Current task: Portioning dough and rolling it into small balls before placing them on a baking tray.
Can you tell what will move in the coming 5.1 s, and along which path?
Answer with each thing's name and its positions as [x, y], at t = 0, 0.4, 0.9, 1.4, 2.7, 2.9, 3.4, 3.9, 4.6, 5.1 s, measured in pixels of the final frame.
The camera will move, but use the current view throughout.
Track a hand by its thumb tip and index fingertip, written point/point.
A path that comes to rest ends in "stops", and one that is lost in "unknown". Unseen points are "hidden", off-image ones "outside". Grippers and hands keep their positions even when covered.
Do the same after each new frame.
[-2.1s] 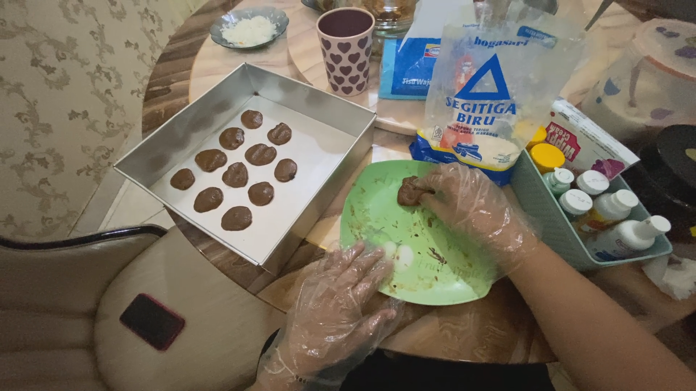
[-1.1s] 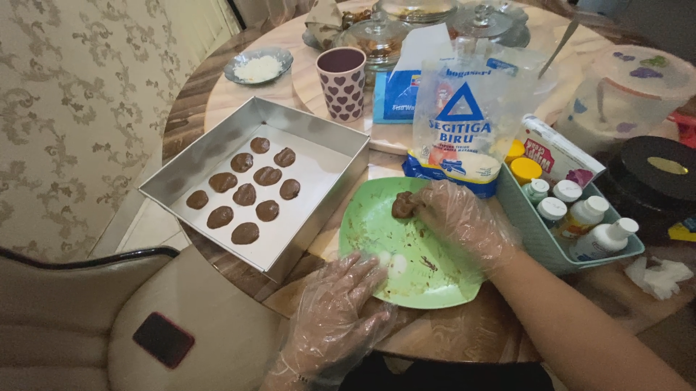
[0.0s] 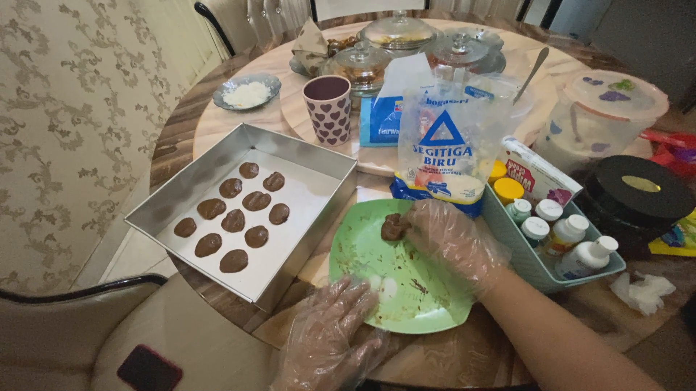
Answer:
small piece of chocolate dough: hidden hidden [417, 232] [434, 249] [421, 208] [417, 205] hidden hidden hidden [410, 211]
left hand: [380, 341]/[377, 295] [377, 340]/[376, 297] [380, 336]/[375, 293] [382, 341]/[378, 296] [383, 327]/[371, 277] [354, 225]/[374, 189] [374, 165]/[409, 177] [361, 165]/[368, 205] [383, 166]/[432, 179] [368, 176]/[428, 185]
right hand: [410, 234]/[407, 222] [411, 232]/[417, 229] [421, 208]/[420, 206] [435, 236]/[425, 230] [434, 217]/[421, 198] [428, 209]/[416, 195] [385, 200]/[378, 195] [404, 197]/[394, 189] [412, 200]/[425, 205] [419, 216]/[410, 202]

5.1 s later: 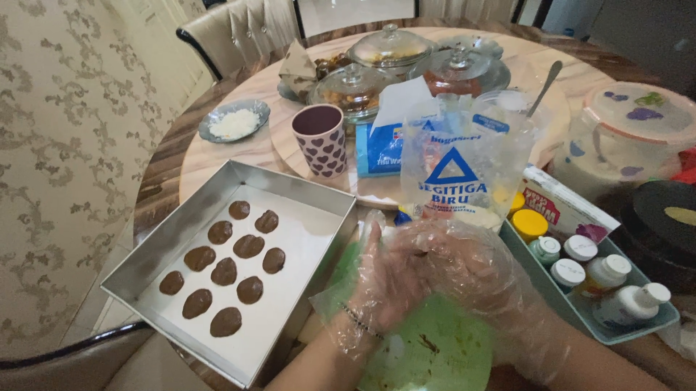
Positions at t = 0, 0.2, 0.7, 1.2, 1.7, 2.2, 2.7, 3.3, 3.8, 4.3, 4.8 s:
small piece of chocolate dough: [419, 254] [410, 260] [396, 253] [380, 246] hidden hidden hidden hidden [371, 253] [374, 250] [378, 247]
left hand: [369, 220]/[437, 224] [358, 220]/[428, 223] [328, 212]/[389, 189] [318, 212]/[381, 183] [339, 213]/[388, 196] [338, 219]/[394, 194] [321, 224]/[376, 192] [309, 222]/[359, 187] [322, 219]/[376, 189] [326, 216]/[380, 188] [329, 222]/[384, 191]
right hand: [428, 252]/[417, 237] [431, 240]/[423, 216] [375, 307]/[350, 261] [397, 267]/[377, 223] [389, 277]/[372, 232] [369, 298]/[351, 253] [370, 313]/[347, 271] [373, 310]/[347, 267] [384, 293]/[367, 235] [384, 292]/[361, 243] [380, 294]/[364, 231]

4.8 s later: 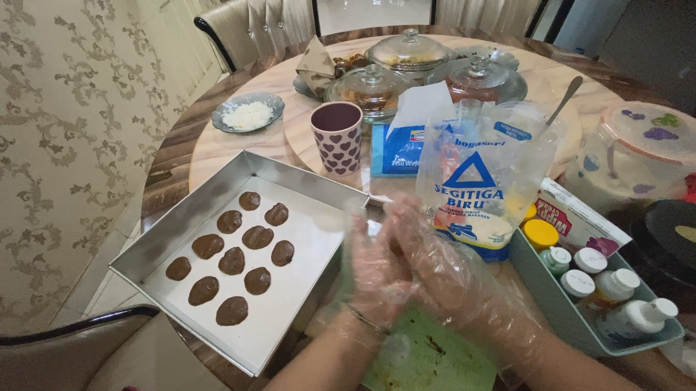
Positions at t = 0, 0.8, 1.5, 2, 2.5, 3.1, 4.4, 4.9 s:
small piece of chocolate dough: [396, 247] [399, 249] [397, 254] [395, 256] [398, 257] [398, 256] [382, 249] hidden
left hand: [347, 219]/[403, 192] [360, 213]/[416, 194] [346, 215]/[383, 182] [362, 215]/[425, 202] [352, 214]/[409, 198] [348, 212]/[405, 195] [328, 212]/[382, 187] [341, 213]/[399, 194]
right hand: [397, 293]/[385, 229] [399, 295]/[396, 228] [396, 290]/[386, 230] [467, 233]/[440, 198] [450, 263]/[412, 248] [440, 258]/[402, 232] [422, 273]/[395, 237] [391, 300]/[385, 236]

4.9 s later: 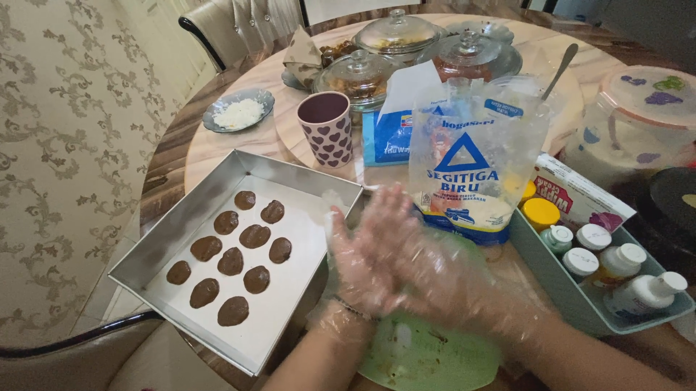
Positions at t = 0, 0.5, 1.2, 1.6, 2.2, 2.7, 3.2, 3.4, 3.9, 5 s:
left hand: [332, 208]/[391, 185] [324, 205]/[381, 179] [337, 206]/[400, 183] [352, 215]/[419, 190] [337, 212]/[397, 184] [383, 234]/[444, 214] [414, 251]/[442, 244] [415, 250]/[445, 243] [413, 254]/[451, 244] [405, 246]/[461, 231]
right hand: [387, 294]/[376, 230] [385, 309]/[368, 240] [383, 320]/[360, 252] [385, 318]/[366, 240] [402, 283]/[376, 226] [415, 253]/[400, 209] [415, 261]/[406, 247] [415, 276]/[412, 246] [423, 280]/[421, 253] [430, 274]/[425, 245]

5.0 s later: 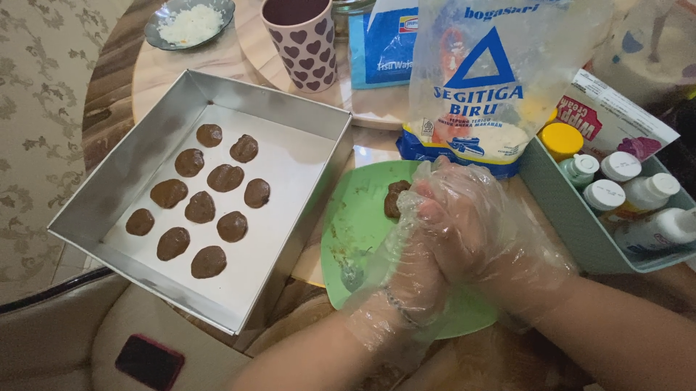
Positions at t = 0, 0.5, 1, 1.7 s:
small piece of chocolate dough: hidden [426, 220] [387, 191] [400, 185]
left hand: [405, 184]/[469, 165] [366, 150]/[437, 113] [327, 158]/[359, 99] [283, 147]/[326, 97]
right hand: [432, 215]/[427, 182] [507, 135]/[457, 130] [405, 190]/[396, 169] [403, 194]/[401, 177]

